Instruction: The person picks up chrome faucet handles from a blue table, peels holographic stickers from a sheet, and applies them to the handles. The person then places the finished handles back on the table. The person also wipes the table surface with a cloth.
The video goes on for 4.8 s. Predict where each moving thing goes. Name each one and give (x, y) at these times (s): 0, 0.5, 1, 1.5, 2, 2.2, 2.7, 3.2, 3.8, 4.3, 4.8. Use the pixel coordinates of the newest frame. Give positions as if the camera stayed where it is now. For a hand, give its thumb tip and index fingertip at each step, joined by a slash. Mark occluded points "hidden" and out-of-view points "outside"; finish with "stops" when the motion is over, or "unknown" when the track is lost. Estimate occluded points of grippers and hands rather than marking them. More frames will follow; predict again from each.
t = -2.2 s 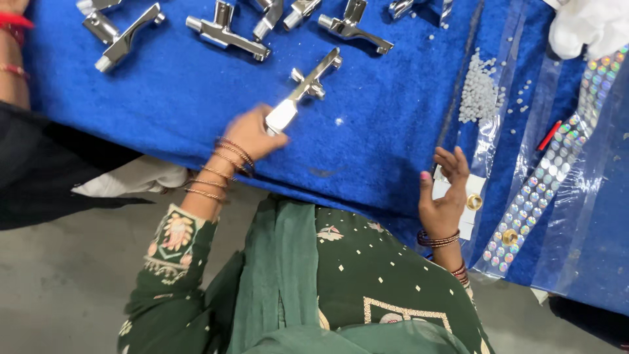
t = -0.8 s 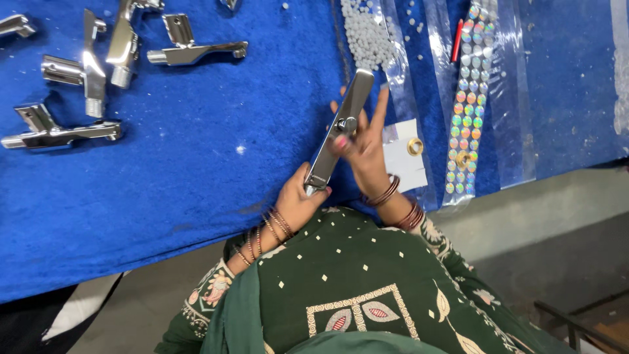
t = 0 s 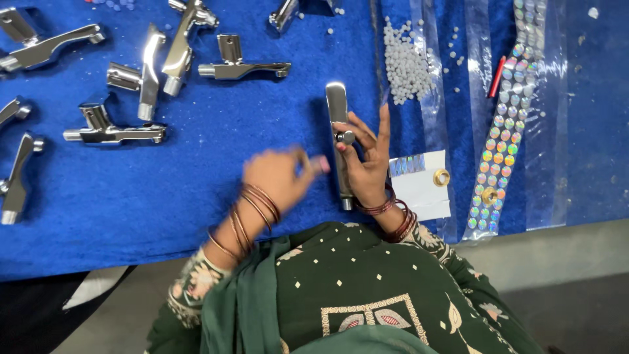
long chrome faucet body: (340, 143) (339, 141) (335, 144) (333, 145) (332, 145) (333, 145) (333, 144) (337, 144) (337, 143) (333, 134) (327, 137)
right hand: (345, 141)/(387, 105) (338, 141)/(380, 105) (334, 146)/(379, 110) (336, 145)/(376, 111) (335, 147)/(375, 114) (335, 148)/(376, 113) (336, 147)/(375, 113) (337, 148)/(380, 111) (323, 154)/(383, 103) (336, 181)/(379, 138) (333, 181)/(370, 148)

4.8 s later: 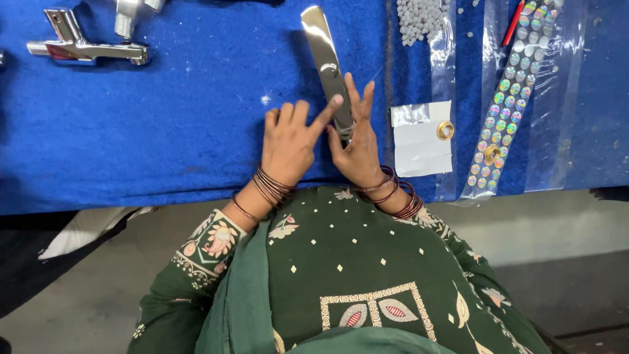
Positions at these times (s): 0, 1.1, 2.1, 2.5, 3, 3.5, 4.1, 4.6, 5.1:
long chrome faucet body: (329, 75) (309, 86) (273, 85) (536, 100) outside hidden hidden hidden hidden
left hand: (309, 128)/(336, 92) (331, 165)/(310, 128) (238, 120)/(212, 108) (375, 116)/(373, 100) (425, 146)/(435, 135) (500, 177)/(515, 161) (417, 105)/(413, 90) (423, 86)/(421, 80) (35, 1)/outside
right hand: (332, 128)/(376, 84) (342, 122)/(342, 120) (281, 123)/(285, 97) (543, 148)/(530, 124) outside unknown

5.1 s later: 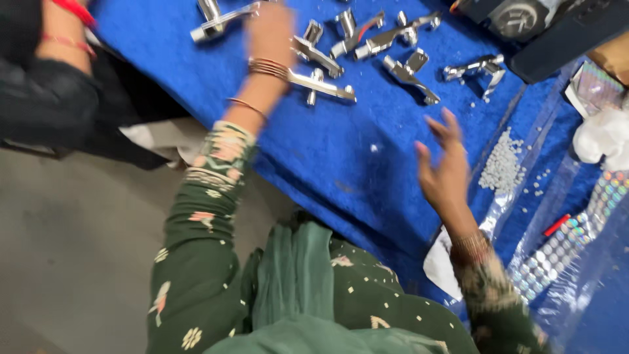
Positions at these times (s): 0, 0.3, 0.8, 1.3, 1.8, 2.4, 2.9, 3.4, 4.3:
small chrome tap with handle: (224, 20) (234, 14) (323, 137) (392, 165) (371, 171) (394, 142) stops
small chrome tap with handle: hidden outside outside (255, 29) (261, 66) (420, 181) (431, 204) (422, 197) (422, 197)
small chrome tap with handle: (314, 54) (311, 51) (381, 79) (451, 151) (447, 136) stops
left hand: (299, 16)/(300, 6) (235, 4)/outside (305, 138)/(311, 133) unknown
right hand: (420, 144)/(445, 111) (309, 25)/outside (403, 68)/(371, 28) (459, 151)/(434, 127) (375, 167)/(405, 127) (407, 195)/(455, 172) (412, 212)/(445, 195) (404, 220)/(435, 207) (402, 212)/(429, 197)

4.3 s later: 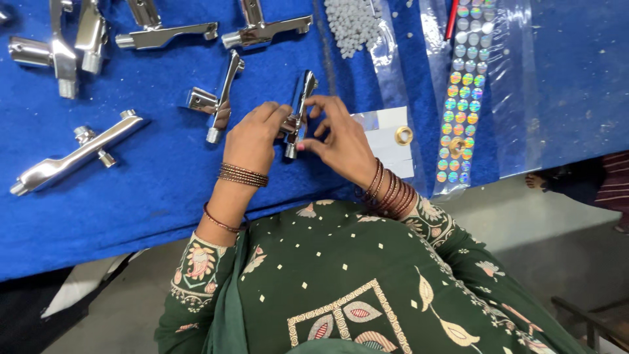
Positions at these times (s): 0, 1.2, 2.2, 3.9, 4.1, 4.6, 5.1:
small chrome tap with handle: (299, 116) (283, 114) (299, 111) hidden hidden hidden outside
left hand: (269, 130)/(287, 109) (278, 123)/(288, 98) (314, 125)/(315, 98) (321, 126)/(332, 106) (356, 126)/(349, 106) (366, 108)/(363, 106) (372, 109)/(369, 107)
right hand: (307, 136)/(314, 101) (296, 116)/(297, 109) (309, 135)/(335, 78) (568, 9)/(573, 14) (403, 111)/(403, 101) (388, 113)/(386, 105) (394, 116)/(386, 104)

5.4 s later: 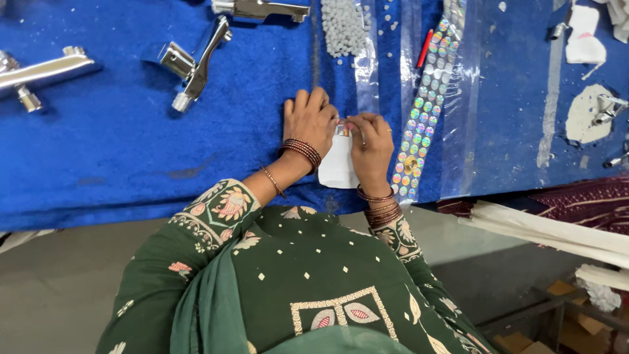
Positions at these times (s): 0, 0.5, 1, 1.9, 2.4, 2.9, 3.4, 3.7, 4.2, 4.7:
small chrome tap with handle: (197, 65) (197, 65) (204, 61) (288, 98) (287, 97) (285, 96) (283, 103) (307, 99) (407, 155) (550, 118)
left hand: (335, 122)/(332, 119) (335, 127)/(332, 125) (189, 72)/(193, 65) (276, 113)/(281, 103) (273, 119)/(276, 83) (277, 118)/(275, 83) (273, 114)/(274, 82) (312, 119)/(314, 94) (354, 144)/(400, 127) (341, 180)/(369, 164)
right hand: (352, 127)/(350, 116) (354, 136)/(354, 129) (335, 121)/(337, 118) (304, 93)/(315, 86) (331, 68)/(335, 65) (282, 106)/(287, 98) (282, 102)/(293, 83) (292, 123)/(309, 75) (416, 155)/(406, 143) (545, 107)/(586, 96)

